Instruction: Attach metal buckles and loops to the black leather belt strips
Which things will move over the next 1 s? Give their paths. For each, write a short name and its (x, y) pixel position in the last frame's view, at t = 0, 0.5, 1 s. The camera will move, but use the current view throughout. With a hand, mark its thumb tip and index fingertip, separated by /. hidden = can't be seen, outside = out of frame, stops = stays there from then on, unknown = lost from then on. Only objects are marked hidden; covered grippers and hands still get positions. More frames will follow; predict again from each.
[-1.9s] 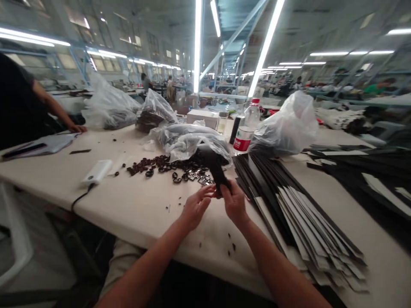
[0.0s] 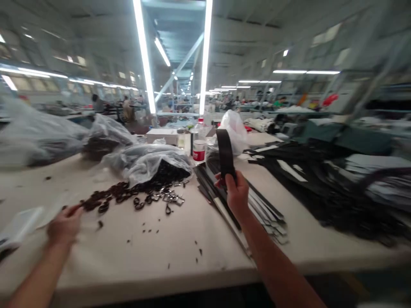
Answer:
black leather belt strip: (226, 160) (314, 163) hidden
right hand: (226, 174)/(224, 175) (316, 164)/(311, 169) (303, 179)/(312, 167)

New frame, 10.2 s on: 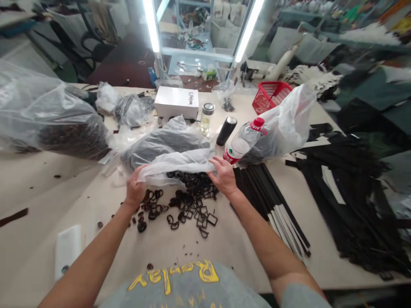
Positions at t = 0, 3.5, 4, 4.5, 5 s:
clear plastic bag of black buckles and loops: (168, 156) (170, 174) (166, 172) (159, 169) (178, 169)
left hand: (146, 174)/(150, 167) (131, 159)/(133, 158) (136, 154)/(132, 151) (131, 152)/(130, 151) (131, 157)/(129, 155)

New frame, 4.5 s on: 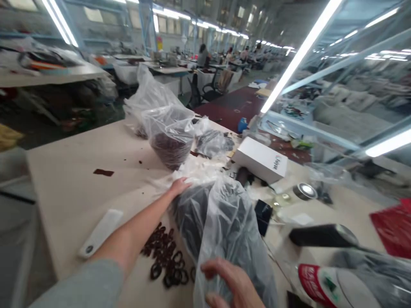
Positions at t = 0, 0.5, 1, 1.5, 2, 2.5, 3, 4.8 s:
clear plastic bag of black buckles and loops: (218, 235) (226, 235) (222, 227) (225, 202) (216, 201) (216, 201) (222, 204) (220, 222)
left hand: (195, 181)/(194, 179) (190, 183)/(188, 179) (186, 182)/(186, 178) (186, 184)/(187, 180) (186, 182)/(185, 179) (186, 179)/(185, 175) (225, 250)/(240, 248) unknown
right hand: (203, 289)/(202, 274) (185, 200)/(192, 194) (208, 181)/(208, 186) (228, 154)/(227, 158) (274, 256)/(281, 241) outside outside outside

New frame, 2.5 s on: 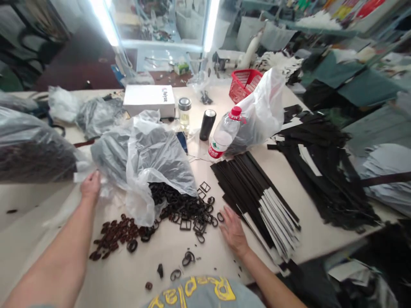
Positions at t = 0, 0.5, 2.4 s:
clear plastic bag of black buckles and loops: (143, 163) (148, 160) (144, 173)
left hand: (94, 172)/(93, 170) (166, 184)/(174, 173) unknown

